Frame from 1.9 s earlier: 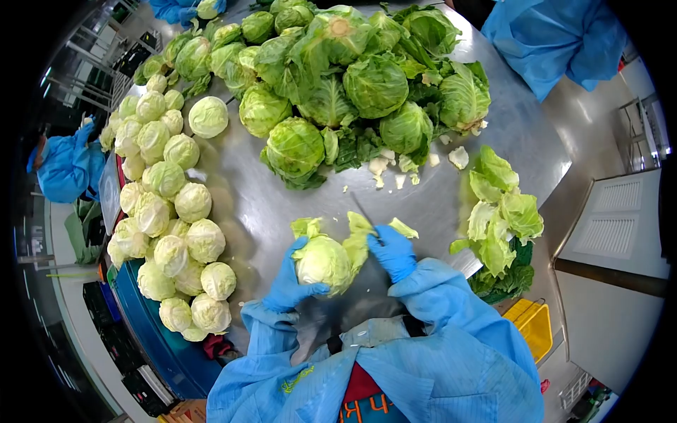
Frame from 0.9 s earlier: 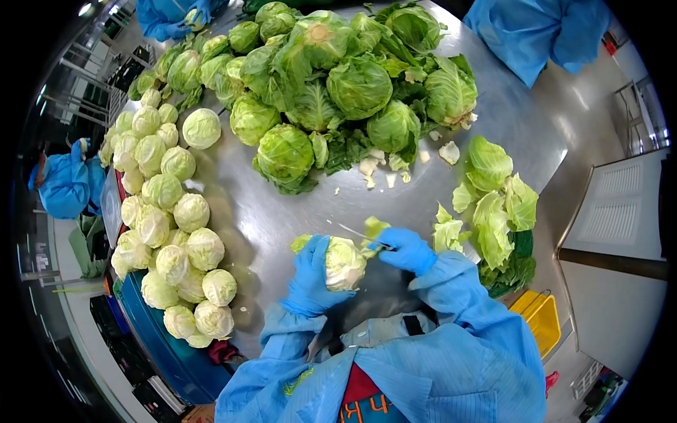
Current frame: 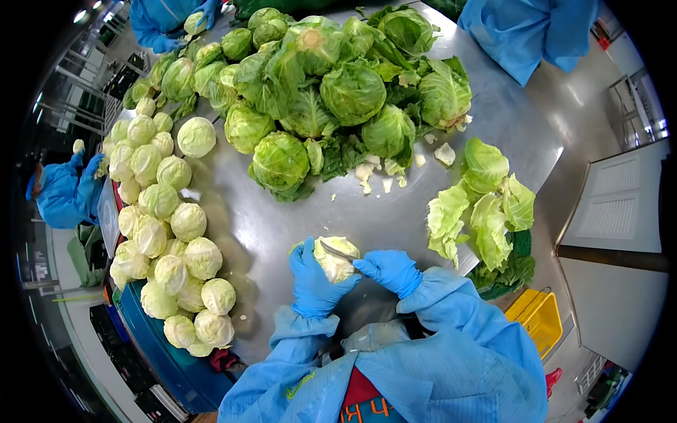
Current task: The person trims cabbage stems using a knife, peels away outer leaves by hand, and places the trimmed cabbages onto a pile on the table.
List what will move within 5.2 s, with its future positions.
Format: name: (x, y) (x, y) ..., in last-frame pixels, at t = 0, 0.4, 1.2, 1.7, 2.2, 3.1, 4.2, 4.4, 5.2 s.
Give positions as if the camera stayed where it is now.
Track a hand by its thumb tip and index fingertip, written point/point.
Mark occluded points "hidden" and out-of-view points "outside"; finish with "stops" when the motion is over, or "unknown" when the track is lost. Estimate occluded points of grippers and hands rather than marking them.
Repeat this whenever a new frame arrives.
pale green cabbage: (333, 259) (342, 258) (337, 259) (337, 263) (300, 263) (341, 253) (345, 261) (343, 266) (297, 301)
small knife: (342, 254) (354, 225) (343, 247) hidden hidden (354, 251) (361, 249) (392, 243) (335, 216)
bunch of loose cabbage leaves: (474, 224) (474, 224) (474, 224) (474, 224) (467, 237) (480, 258) stops
small green cabbage leaf: hidden hidden hidden hidden hidden (288, 255) (288, 255) (288, 255) (316, 211)
left hand: (357, 274)/(310, 241) (363, 275)/(320, 240) (361, 273)/(316, 242) (359, 281)/(317, 245) (325, 275)/(273, 251) (361, 269)/(325, 233) (367, 270)/(330, 242) (363, 278)/(325, 247) (315, 318)/(288, 287)
right hand: (355, 265)/(367, 270) (363, 241)/(371, 242) (353, 256)/(364, 263) (352, 240)/(357, 217) (463, 232)/(463, 216) (362, 267)/(375, 272) (367, 252)/(377, 255) (397, 245)/(404, 253) (317, 223)/(320, 203)

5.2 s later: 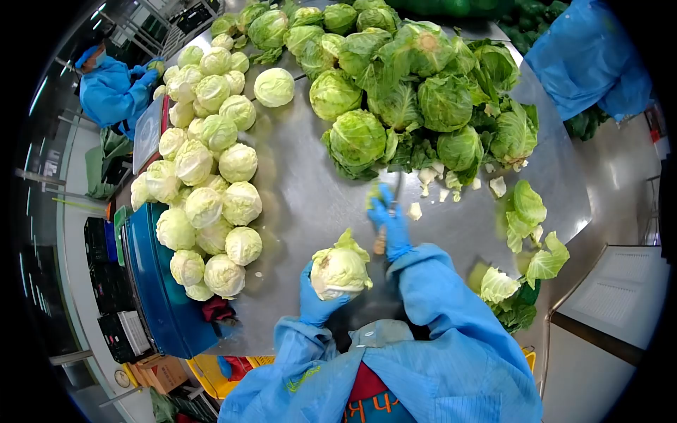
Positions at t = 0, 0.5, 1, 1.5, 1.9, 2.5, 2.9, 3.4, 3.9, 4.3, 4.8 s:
pale green cabbage: (338, 272) (418, 256) (419, 253) (417, 250) (425, 256) (409, 258) (401, 272) (398, 282) (378, 282) (359, 263) (362, 256)
small knife: (391, 206) (533, 289) (426, 260) (423, 241) (443, 213) (431, 240) (422, 238) (410, 236) (399, 234) (391, 243) (379, 255)
bunch of loose cabbage leaves: (498, 286) (503, 306) (510, 300) (510, 300) (510, 300) (510, 300) (510, 300) (510, 300) (510, 300) hidden hidden
pale cabbage leaf: hidden hidden hidden hidden hidden (425, 235) (427, 248) (504, 262) stops
pale cabbage leaf: hidden hidden hidden hidden hidden hidden hidden hidden (379, 247) (456, 290) (461, 276)
left hand: (353, 293)/(332, 256) (424, 280)/(413, 235) (426, 272)/(412, 230) (431, 273)/(412, 225) (432, 277)/(421, 231) (418, 283)/(402, 231) (404, 299)/(390, 251) (394, 304)/(396, 260) (379, 307)/(370, 260) (360, 269)/(331, 230) (370, 284)/(354, 228)
right hand: (374, 206)/(380, 190) (516, 284)/(523, 277) (431, 279)/(432, 278) (433, 251)/(434, 245) (445, 231)/(444, 225) (423, 245)/(425, 237) (440, 247)/(443, 247) (466, 262)/(476, 241) (397, 253)/(403, 247) (471, 274)/(482, 262) (384, 277)/(388, 281)

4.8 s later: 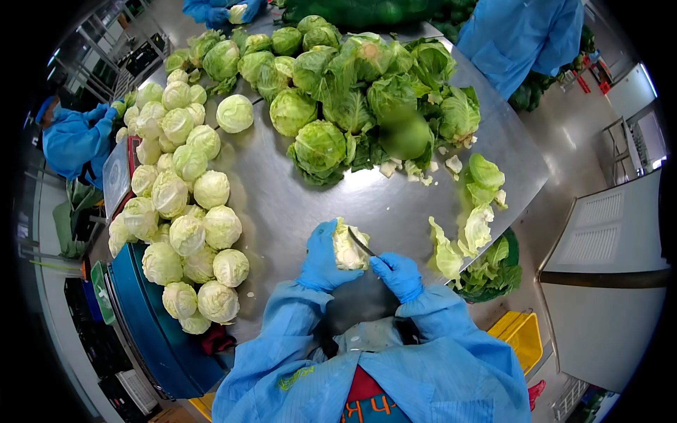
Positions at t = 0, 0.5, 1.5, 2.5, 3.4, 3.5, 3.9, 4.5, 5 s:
pale green cabbage: (347, 247) (344, 248) (345, 248) (351, 248) (331, 275) (334, 275) (337, 271) (321, 281) (316, 282)
small knife: (362, 244) (349, 249) (350, 246) (348, 220) hidden hidden hidden hidden hidden
left hand: (360, 272)/(334, 223) (361, 270)/(331, 229) (363, 267)/(327, 227) (369, 267)/(332, 228) (337, 305)/(314, 253) (337, 305)/(316, 254) (351, 284)/(320, 244) (326, 293)/(309, 256) (312, 280)/(304, 263)
right hand: (372, 262)/(376, 266) (361, 256)/(371, 262) (361, 255)/(376, 259) (355, 240)/(358, 224) (440, 228)/(456, 206) (401, 240)/(416, 207) (335, 242)/(340, 240) (341, 271)/(350, 240) (402, 241)/(412, 228)

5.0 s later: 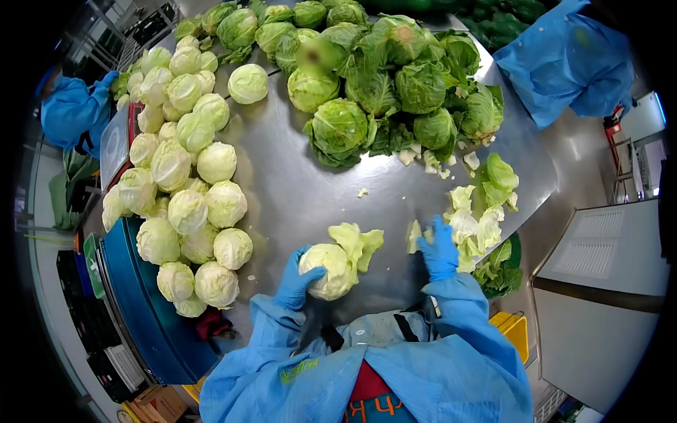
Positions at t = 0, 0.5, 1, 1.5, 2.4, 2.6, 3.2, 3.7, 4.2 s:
pale green cabbage: (327, 271) (343, 272) (346, 271) (358, 243) (355, 235) (362, 240) (354, 236) (359, 241) (339, 248)
small knife: hidden (362, 223) (367, 232) (373, 242) (372, 224) (369, 225) (362, 226) (372, 215) (403, 200)
left hand: (323, 268)/(314, 248) (328, 264)/(336, 255) (351, 294)/(344, 245) (372, 267)/(344, 221) (372, 258)/(343, 218) (377, 261)/(348, 221) (371, 256)/(344, 220) (374, 262)/(343, 222) (356, 266)/(321, 234)
right hand: (417, 234)/(427, 221) (360, 248)/(364, 244) (471, 243)/(482, 228) (384, 259)/(391, 269) (376, 225)/(377, 242) (382, 221)/(386, 236) (372, 231)/(378, 238) (372, 232)/(379, 217) (403, 219)/(412, 220)

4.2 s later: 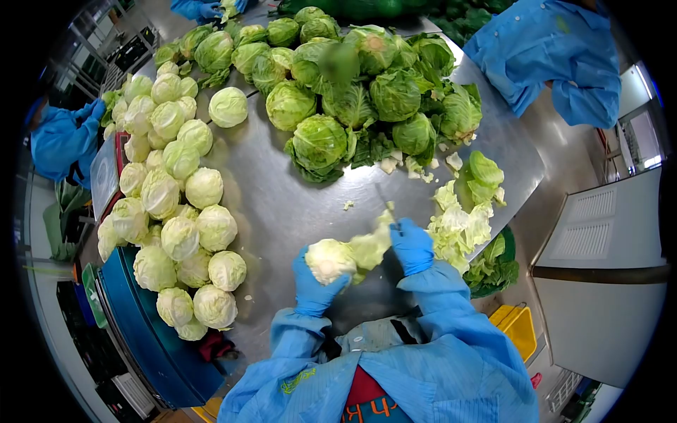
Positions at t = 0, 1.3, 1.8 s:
pale green cabbage: (329, 261) (359, 245) (361, 240)
small knife: (388, 208) (366, 246) (362, 225)
left hand: (347, 277)/(310, 250) (377, 261)/(346, 228) (377, 251)/(347, 224)
right hand: (390, 227)/(399, 227) (375, 262)/(383, 267) (372, 244)/(383, 250)

